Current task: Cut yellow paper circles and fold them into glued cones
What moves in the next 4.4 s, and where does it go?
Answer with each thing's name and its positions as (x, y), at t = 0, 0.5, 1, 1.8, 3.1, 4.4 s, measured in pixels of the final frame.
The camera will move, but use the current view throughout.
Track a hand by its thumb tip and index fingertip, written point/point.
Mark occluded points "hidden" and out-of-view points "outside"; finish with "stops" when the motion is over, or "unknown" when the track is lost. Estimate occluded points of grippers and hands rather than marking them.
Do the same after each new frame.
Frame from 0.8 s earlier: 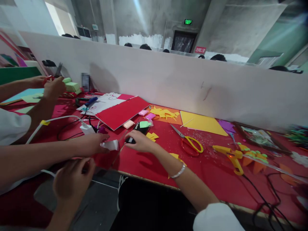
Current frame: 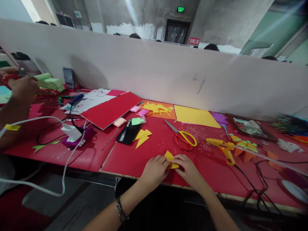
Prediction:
yellow hot glue gun: (224, 148) (224, 148) (224, 148) (224, 148) (223, 146) (192, 161)
left hand: (167, 170)/(169, 166) (159, 165)/(157, 168) (154, 164)/(158, 160) (149, 167)/(158, 160) (169, 167)/(176, 161) (166, 168)/(173, 162)
right hand: (176, 168)/(168, 164) (164, 166)/(168, 163) (171, 164)/(174, 162) (171, 165)/(170, 153) (225, 154)/(226, 150) (198, 169)/(198, 164)

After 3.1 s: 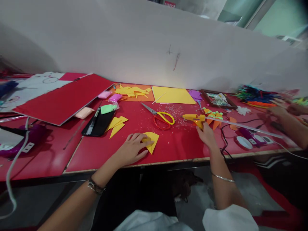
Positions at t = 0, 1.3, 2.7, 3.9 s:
yellow hot glue gun: (196, 120) (169, 138) (173, 128) (200, 121)
right hand: (198, 127)/(199, 123) (175, 145)/(175, 140) (179, 134)/(180, 131) (197, 127)/(201, 124)

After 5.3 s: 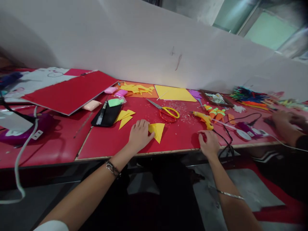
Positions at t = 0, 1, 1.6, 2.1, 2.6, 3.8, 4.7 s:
folded yellow paper cone: (157, 131) (159, 137) (157, 117) (161, 118) (162, 119) (163, 120) (158, 129)
left hand: (153, 132)/(150, 126) (153, 135)/(151, 131) (153, 115)/(148, 118) (150, 112)/(155, 118) (154, 124)/(152, 128) (137, 110)/(144, 118) (154, 131)/(149, 140)
right hand: (201, 135)/(199, 133) (201, 135)/(199, 134) (162, 119)/(158, 118) (159, 120)/(156, 120) (160, 119)/(160, 121) (163, 120)/(163, 129) (161, 120)/(164, 130)

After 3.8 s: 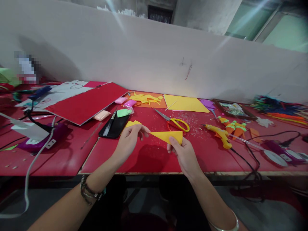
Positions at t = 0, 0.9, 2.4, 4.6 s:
folded yellow paper cone: (169, 137) (164, 145) (159, 150) (157, 128)
left hand: (142, 124)/(149, 133) (160, 148)/(154, 158) (156, 142)/(155, 143) (156, 129)/(149, 137)
right hand: (170, 136)/(170, 147) (168, 136)/(170, 147) (161, 143)/(163, 148) unknown

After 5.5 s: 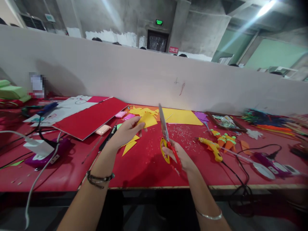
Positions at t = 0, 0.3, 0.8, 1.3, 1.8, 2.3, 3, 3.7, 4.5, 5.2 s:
folded yellow paper cone: (147, 120) (133, 112) (131, 114) (136, 119) (136, 122) (136, 123) (139, 129) (137, 132) (145, 141) (145, 148)
scissors with red and yellow handles: (167, 139) (163, 144) (161, 147) (161, 148) (161, 150) (161, 151) (161, 152) (158, 153) (168, 147) (166, 147)
small yellow paper trimming: hidden hidden hidden hidden hidden hidden hidden hidden (152, 137) (153, 122)
left hand: (146, 124)/(144, 129) (133, 116)/(131, 122) (131, 117)/(130, 124) (138, 122)/(132, 129) (138, 125)/(131, 130) (138, 126)/(131, 132) (142, 132)/(134, 136) (143, 130)/(137, 135) (151, 135)/(145, 142) (148, 152)/(149, 144)
right hand: (163, 149)/(164, 146) (161, 158)/(160, 152) (156, 164)/(161, 152) (156, 163)/(160, 152) (157, 160)/(163, 158) (157, 158)/(164, 161) (156, 159)/(163, 160) (154, 160)/(163, 163) (167, 146)/(170, 142) (152, 122)/(152, 121)

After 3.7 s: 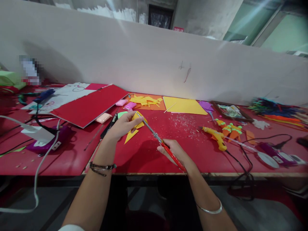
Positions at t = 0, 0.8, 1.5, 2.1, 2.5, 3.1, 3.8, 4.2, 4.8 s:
folded yellow paper cone: (138, 119) (147, 129) (147, 136) (145, 133) (152, 134) (153, 132) (158, 149) (157, 150) (146, 133)
scissors with red and yellow handles: (161, 141) (171, 136) (169, 136) (169, 136) (169, 133) (171, 125) (174, 121) stops
small yellow paper trimming: hidden (154, 125) (154, 111) hidden hidden hidden hidden hidden hidden
left hand: (144, 118)/(138, 123) (152, 123)/(147, 130) (150, 140)/(150, 133) (143, 137)/(149, 121) (152, 140)/(157, 124) (155, 136)/(155, 127) (154, 152)/(158, 144) (154, 152)/(158, 145) (142, 138)/(147, 128)
right hand: (156, 149)/(165, 151) (169, 135)/(172, 131) (153, 110)/(154, 110) (162, 128)/(163, 126) (166, 132)/(167, 130) (162, 119)/(163, 113) (153, 163)/(150, 157) (151, 161)/(145, 154) (163, 136)/(160, 134)

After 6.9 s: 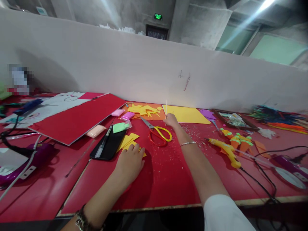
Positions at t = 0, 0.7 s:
thin white stick: (167, 109) (158, 120)
right hand: (164, 119)/(166, 118) (171, 118)/(173, 117)

